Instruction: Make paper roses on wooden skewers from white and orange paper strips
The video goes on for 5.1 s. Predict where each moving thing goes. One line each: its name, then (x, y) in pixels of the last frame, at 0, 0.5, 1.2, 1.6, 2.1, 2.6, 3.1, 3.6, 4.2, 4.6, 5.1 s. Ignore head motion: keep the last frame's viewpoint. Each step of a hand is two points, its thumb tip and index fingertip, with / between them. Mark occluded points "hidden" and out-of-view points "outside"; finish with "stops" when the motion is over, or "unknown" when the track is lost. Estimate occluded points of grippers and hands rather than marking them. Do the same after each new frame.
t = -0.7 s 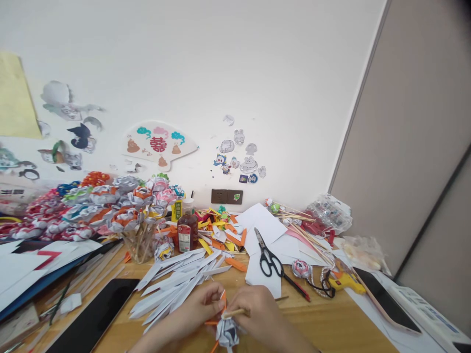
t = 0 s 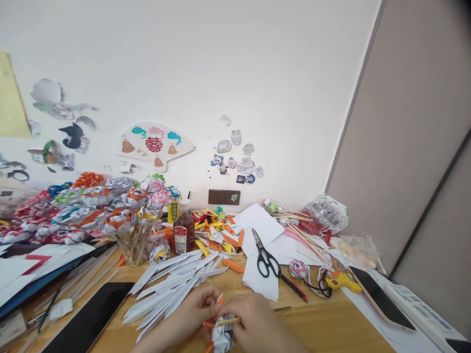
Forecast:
white and orange paper rose: (222, 333) (218, 325) (217, 315) (231, 292) (236, 306) (231, 300) (230, 298) (231, 302) (229, 307) (229, 307) (229, 328)
wooden skewer: (235, 321) (233, 322) (235, 321) (252, 280) (250, 284) (249, 299) (250, 297) (250, 302) (245, 301) (247, 299) (245, 304)
left hand: (227, 302)/(219, 308) (225, 292)/(217, 300) (224, 286)/(216, 293) (216, 286)/(215, 287) (225, 296)/(223, 297) (225, 299)/(236, 285) (222, 299)/(234, 294) (224, 299)/(232, 292) (223, 296)/(226, 305) (223, 298)/(228, 307) (228, 307)/(225, 313)
right hand: (236, 328)/(210, 326) (232, 325)/(213, 320) (237, 327)/(213, 309) (243, 278)/(236, 279) (236, 287)/(234, 285) (235, 289)/(229, 284) (236, 285)/(231, 281) (235, 289)/(228, 283) (231, 292)/(227, 294) (228, 296)/(226, 296) (227, 309)/(232, 305)

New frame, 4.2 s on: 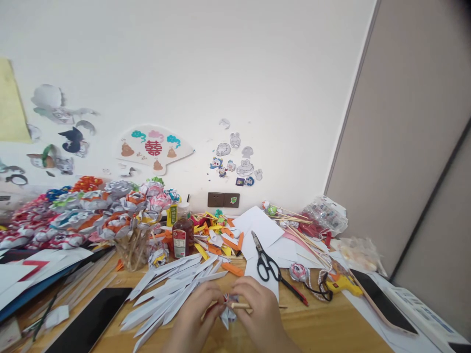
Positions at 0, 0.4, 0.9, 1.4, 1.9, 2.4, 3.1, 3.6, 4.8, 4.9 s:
white and orange paper rose: (228, 312) (229, 313) (229, 334) (229, 342) (229, 340) (229, 337) (225, 332) (223, 335) (218, 334) (216, 336)
wooden skewer: (244, 306) (246, 304) (245, 308) (241, 314) (240, 313) (241, 312) (242, 311) (238, 321) (222, 341) (224, 342)
left hand: (222, 301)/(225, 310) (222, 303)/(228, 312) (228, 313)/(225, 318) (230, 327)/(222, 324) (220, 330)/(225, 328) (225, 316)/(225, 328) (227, 306)/(226, 305) (227, 300)/(219, 313) (228, 305)/(218, 318) (229, 306)/(219, 319)
right hand: (231, 296)/(226, 299) (227, 301)/(225, 301) (227, 315)/(232, 310) (228, 323)/(227, 319) (232, 320)/(229, 319) (235, 318)/(230, 315) (228, 316)/(221, 312) (222, 318)/(220, 323) (214, 334)/(215, 322) (213, 336)/(215, 322)

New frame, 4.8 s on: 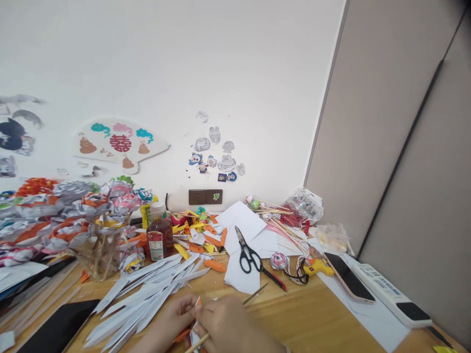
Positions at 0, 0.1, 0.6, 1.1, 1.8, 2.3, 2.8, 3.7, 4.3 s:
white and orange paper rose: (197, 334) (195, 336) (195, 333) (195, 330) (207, 316) (208, 307) (208, 304) (203, 310) (205, 341)
wooden skewer: (202, 340) (204, 341) (203, 340) (205, 333) (229, 293) (229, 309) (230, 319) (223, 313) (222, 308)
left hand: (208, 304)/(199, 317) (209, 304)/(199, 318) (205, 301)/(198, 316) (204, 299)/(198, 314) (203, 300)/(202, 302) (201, 306)/(210, 295) (198, 320)/(211, 296) (196, 309)/(203, 313) (205, 321)/(202, 322)
right hand: (193, 334)/(195, 322) (193, 337)/(195, 322) (197, 336)/(196, 321) (201, 330)/(200, 326) (211, 298)/(210, 292) (211, 302)/(206, 293) (216, 299)/(209, 289) (206, 305)/(203, 300) (212, 317)/(210, 318)

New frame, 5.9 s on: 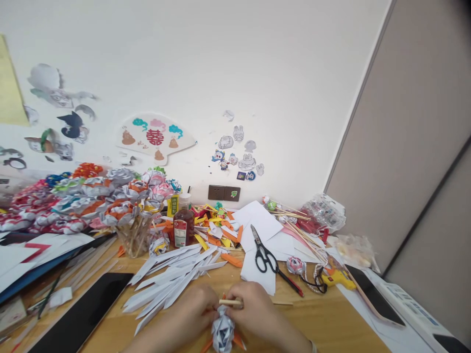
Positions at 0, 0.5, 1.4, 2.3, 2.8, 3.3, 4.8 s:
white and orange paper rose: (223, 330) (221, 334) (214, 317) (211, 296) (221, 298) (225, 293) (226, 324)
wooden skewer: (237, 302) (236, 306) (234, 315) (235, 336) (244, 300) (249, 298) (239, 301)
left hand: (217, 314)/(218, 331) (224, 319)/(226, 322) (228, 287)/(217, 297) (219, 269)/(212, 283) (223, 284)/(221, 287) (222, 292)/(234, 285) (230, 305)/(218, 303)

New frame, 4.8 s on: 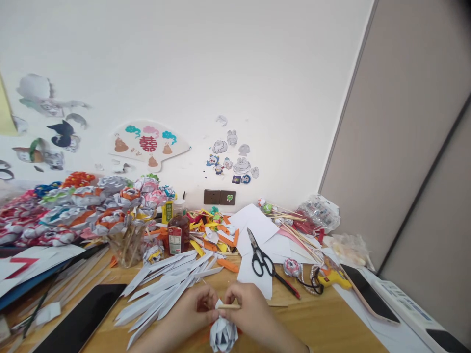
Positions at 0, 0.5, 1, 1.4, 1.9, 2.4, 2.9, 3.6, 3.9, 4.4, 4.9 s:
white and orange paper rose: (223, 331) (223, 331) (218, 331) (213, 337) (213, 337) (209, 327) (206, 308) (211, 288) (212, 288) (216, 289) (216, 292)
wooden skewer: (235, 307) (234, 306) (232, 311) (232, 316) (229, 322) (227, 342) (263, 309) (248, 296) (244, 301) (243, 299) (233, 318)
left hand: (226, 312)/(214, 311) (219, 311)/(218, 321) (216, 305)/(217, 313) (220, 309)/(214, 314) (220, 309)/(215, 312) (222, 296)/(211, 304) (215, 279)/(207, 290) (209, 276)/(205, 282) (212, 276)/(205, 273) (220, 298)/(222, 270) (222, 300)/(223, 273)
right hand: (223, 314)/(223, 310) (221, 310)/(220, 312) (220, 309)/(220, 319) (219, 319)/(213, 319) (216, 316)/(215, 320) (215, 317)/(212, 320) (218, 316)/(209, 302) (235, 286)/(229, 283) (231, 290)/(227, 275) (229, 292)/(223, 278) (228, 294)/(220, 281)

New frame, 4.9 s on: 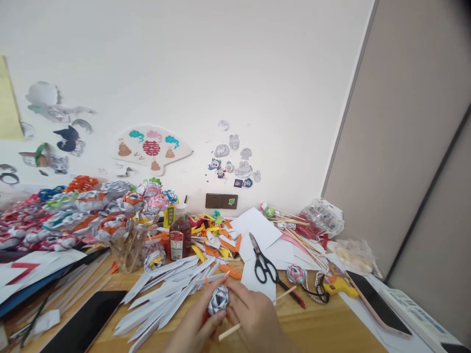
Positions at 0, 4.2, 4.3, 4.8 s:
wooden skewer: (236, 328) hidden hidden (226, 297)

